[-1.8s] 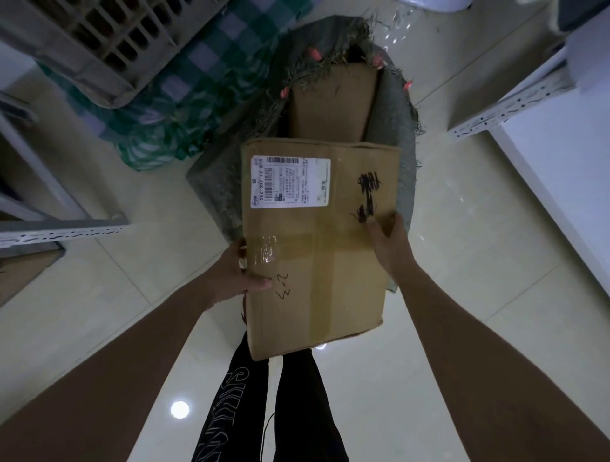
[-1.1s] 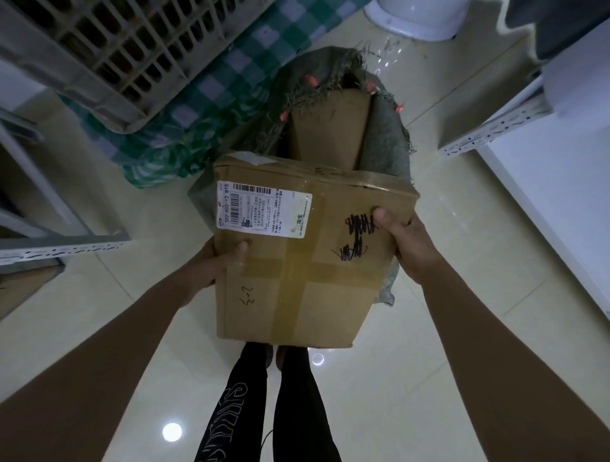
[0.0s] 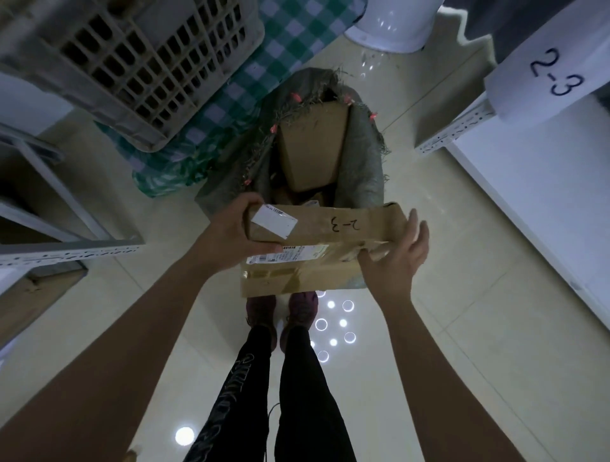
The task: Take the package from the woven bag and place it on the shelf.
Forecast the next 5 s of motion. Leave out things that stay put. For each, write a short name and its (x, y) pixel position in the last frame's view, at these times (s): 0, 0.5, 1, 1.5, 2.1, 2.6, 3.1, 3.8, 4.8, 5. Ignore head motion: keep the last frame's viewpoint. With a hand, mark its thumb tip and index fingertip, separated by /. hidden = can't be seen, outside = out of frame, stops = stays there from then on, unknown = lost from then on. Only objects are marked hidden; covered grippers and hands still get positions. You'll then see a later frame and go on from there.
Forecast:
large flat taped cardboard box: (319, 243) (339, 329) (404, 426) outside outside outside outside outside outside outside
left hand: (280, 253)/(267, 208) (327, 354)/(344, 269) (545, 380)/(443, 262) outside outside outside outside outside outside outside
right hand: (360, 251)/(410, 213) (342, 354)/(376, 269) (427, 419)/(497, 422) outside outside outside outside outside outside outside

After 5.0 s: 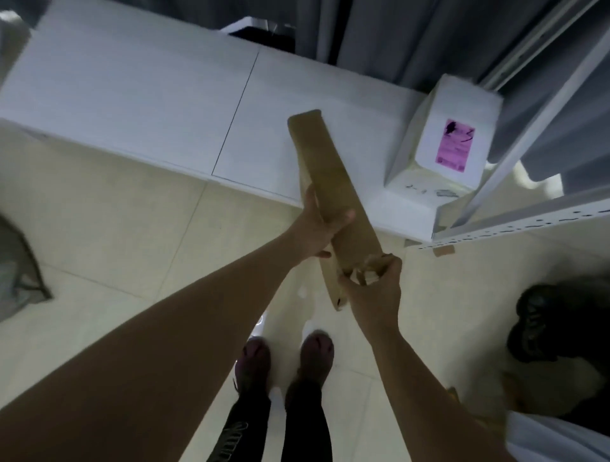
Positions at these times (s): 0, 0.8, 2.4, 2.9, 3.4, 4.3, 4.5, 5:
large flat taped cardboard box: (334, 202) (356, 196) (406, 125) (409, 113) (398, 117) outside outside hidden
left hand: (352, 210)/(320, 184) (350, 237)/(341, 206) (389, 160)/(394, 164) (378, 168)/(385, 156) (343, 179)/(345, 156) outside outside unknown
right hand: (336, 276)/(366, 264) (333, 274)/(350, 241) (396, 181)/(415, 146) (396, 163)/(419, 126) (375, 181)/(391, 143) outside outside outside

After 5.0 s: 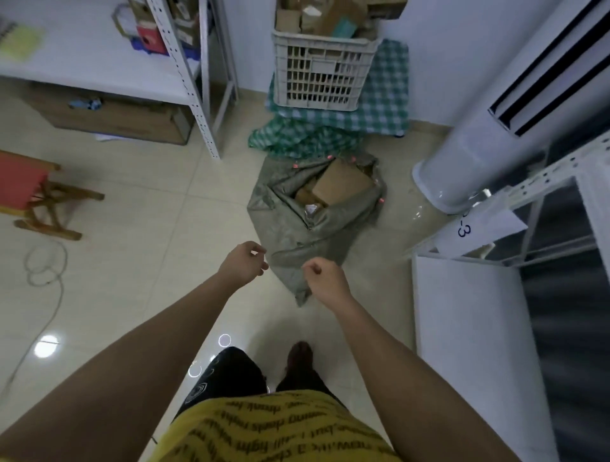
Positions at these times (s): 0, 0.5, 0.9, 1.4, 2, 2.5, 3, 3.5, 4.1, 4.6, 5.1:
small cardboard box with white shipping label: (313, 208) (313, 208) (313, 208) (313, 208) (313, 208) (313, 208) (313, 208) (314, 213) (312, 208) (306, 201) (300, 202)
left hand: (258, 253)/(264, 253) (248, 154)/(253, 159) (275, 153)/(280, 153) (283, 196)/(285, 194) (287, 216)/(281, 217) (287, 218)/(283, 220) (284, 219)/(282, 220) (283, 222)/(282, 224) (291, 206)/(297, 207) (295, 210)/(312, 202) (290, 213)/(313, 201)
right hand: (309, 268)/(303, 274) (290, 180)/(285, 183) (301, 176)/(295, 177) (294, 205)/(305, 196) (286, 217)/(294, 233) (314, 241)/(324, 246) (310, 228)/(318, 221) (295, 224)/(317, 214) (308, 222)/(319, 214) (310, 213)/(313, 205) (310, 220)/(306, 207)

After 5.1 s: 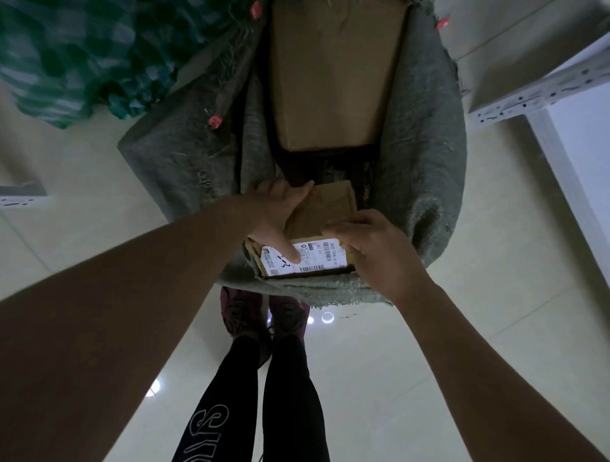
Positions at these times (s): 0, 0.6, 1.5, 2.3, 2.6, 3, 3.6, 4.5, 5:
small cardboard box with white shipping label: (305, 233) (303, 185) hidden hidden hidden hidden outside outside outside
left hand: (298, 261)/(311, 177) (313, 204)/(293, 188) unknown
right hand: (356, 250)/(326, 228) (329, 194)/(354, 192) unknown

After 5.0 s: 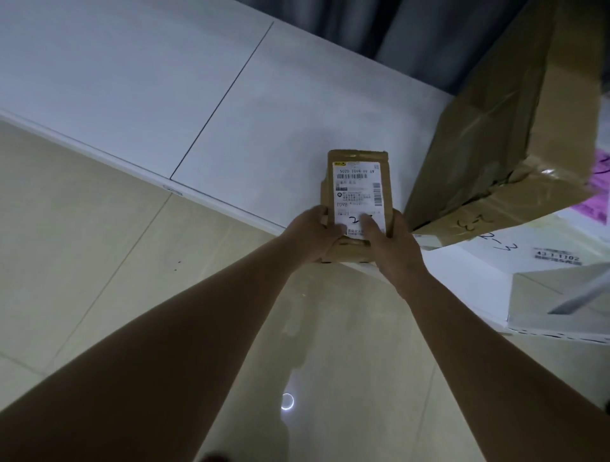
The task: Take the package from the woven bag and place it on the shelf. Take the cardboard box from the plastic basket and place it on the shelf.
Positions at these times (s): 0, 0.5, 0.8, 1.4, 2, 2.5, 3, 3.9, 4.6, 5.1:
small cardboard box with white shipping label: (356, 202) (371, 213) (372, 217) (378, 200) (387, 164) hidden hidden hidden hidden hidden
left hand: (343, 223)/(334, 212) (333, 250)/(330, 240) (310, 263)/(304, 228) (299, 264)/(304, 244) (272, 260)/(276, 243) outside unknown
right hand: (363, 215)/(371, 205) (357, 260)/(379, 249) (349, 269)/(425, 255) (378, 254)/(373, 197) (387, 212)/(385, 129) (89, 354)/(125, 327) unknown

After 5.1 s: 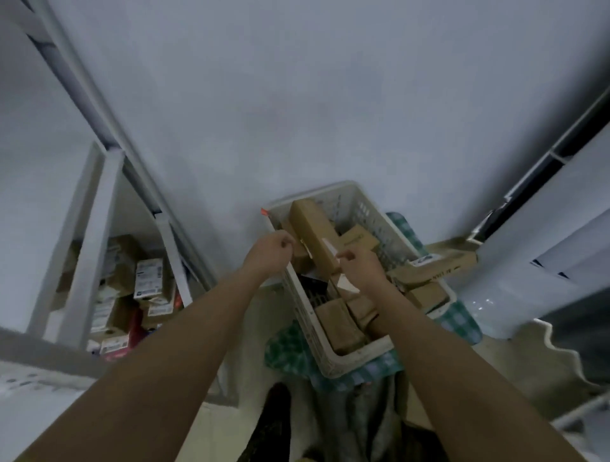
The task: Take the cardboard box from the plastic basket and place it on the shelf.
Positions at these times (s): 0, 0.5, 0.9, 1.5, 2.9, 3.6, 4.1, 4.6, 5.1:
thin printed cardboard box with scribbled label: (434, 267) (447, 267) (431, 281) (403, 224) (364, 184) (375, 178) (370, 191) (348, 214) (369, 287)
left hand: (289, 241)/(296, 243) (335, 232)/(337, 237) (359, 239)/(364, 244) (393, 200)/(391, 200) (359, 177)/(361, 138) (347, 151)/(353, 159) (356, 181)/(353, 165) (348, 212)/(353, 196) (314, 284)/(324, 267)
right hand: (344, 256)/(338, 254) (394, 252)/(399, 243) (434, 259)/(481, 269) (410, 212)/(428, 207) (373, 189)/(374, 177) (390, 186)/(390, 169) (375, 217)/(377, 178) (350, 214)/(351, 203) (367, 305)/(377, 291)

